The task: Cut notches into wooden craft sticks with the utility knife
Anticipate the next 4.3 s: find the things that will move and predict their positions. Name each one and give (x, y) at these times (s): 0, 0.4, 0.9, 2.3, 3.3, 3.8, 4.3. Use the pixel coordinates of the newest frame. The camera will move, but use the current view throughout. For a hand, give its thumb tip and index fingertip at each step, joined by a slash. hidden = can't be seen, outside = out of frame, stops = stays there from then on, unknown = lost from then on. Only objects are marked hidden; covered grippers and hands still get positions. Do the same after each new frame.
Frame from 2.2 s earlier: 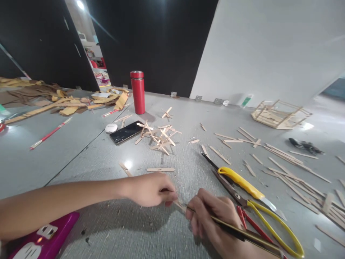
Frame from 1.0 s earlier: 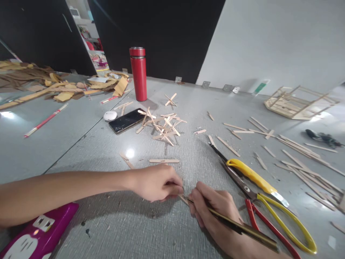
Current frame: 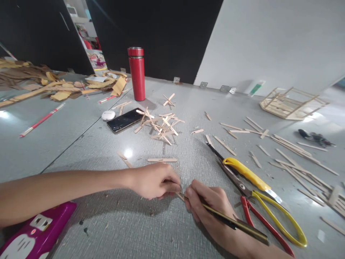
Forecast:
slim gold and black utility knife: (224, 219) (228, 219) (228, 217) (229, 223) (223, 228) (229, 223) (227, 224)

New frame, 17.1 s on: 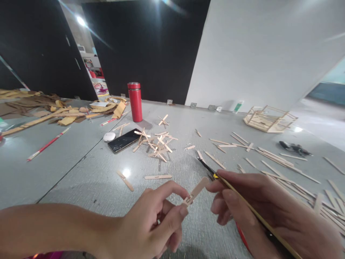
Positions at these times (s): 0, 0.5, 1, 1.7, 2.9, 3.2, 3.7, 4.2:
slim gold and black utility knife: (252, 212) (218, 218) (214, 223) (209, 214) (207, 218) (206, 220) (204, 213) (203, 222)
wooden craft stick: (189, 199) (177, 214) (174, 213) (174, 214) (174, 220) (174, 219) (173, 224) (170, 228)
left hand: (189, 207)/(185, 207) (171, 211)/(163, 218) (175, 207)/(164, 212) (175, 207)/(163, 210) (174, 213)/(161, 212) (175, 217)/(160, 214) (177, 221)/(162, 218) (176, 228)/(164, 220)
right hand: (226, 187)/(219, 178) (183, 198)/(189, 220) (178, 200)/(185, 223) (175, 201)/(188, 221) (174, 200)/(183, 221) (171, 213)/(185, 222) (169, 206)/(182, 225) (167, 214)/(182, 232)

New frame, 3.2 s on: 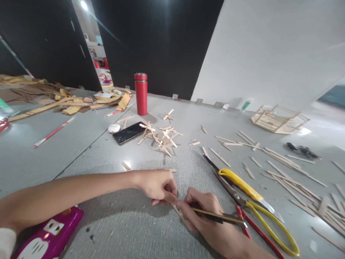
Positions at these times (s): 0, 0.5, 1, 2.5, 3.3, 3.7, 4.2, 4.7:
slim gold and black utility knife: (212, 215) (211, 208) (209, 217) (205, 210) (206, 215) (211, 210) stops
wooden craft stick: (179, 212) (178, 216) (175, 220) (176, 217) (177, 215) (175, 217) stops
left hand: (180, 210)/(165, 206) (183, 214)/(168, 210) (182, 221)/(169, 212) (176, 208)/(165, 205) (177, 207)/(165, 205) (184, 215)/(165, 207) (182, 217)/(164, 208) (179, 214)/(165, 207)
right hand: (177, 206)/(191, 216) (175, 200)/(187, 218) (173, 206)/(187, 225) (172, 203)/(186, 219) (171, 206)/(185, 219) (177, 200)/(190, 219) (174, 206)/(190, 221) (177, 212)/(186, 222)

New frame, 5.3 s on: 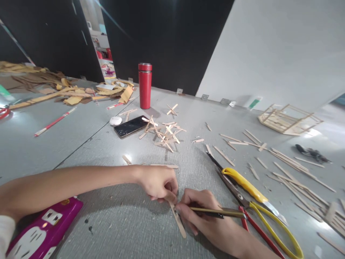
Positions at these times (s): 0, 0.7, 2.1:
left hand: (177, 206)/(165, 203) (178, 206)/(166, 202) (185, 209)/(166, 201)

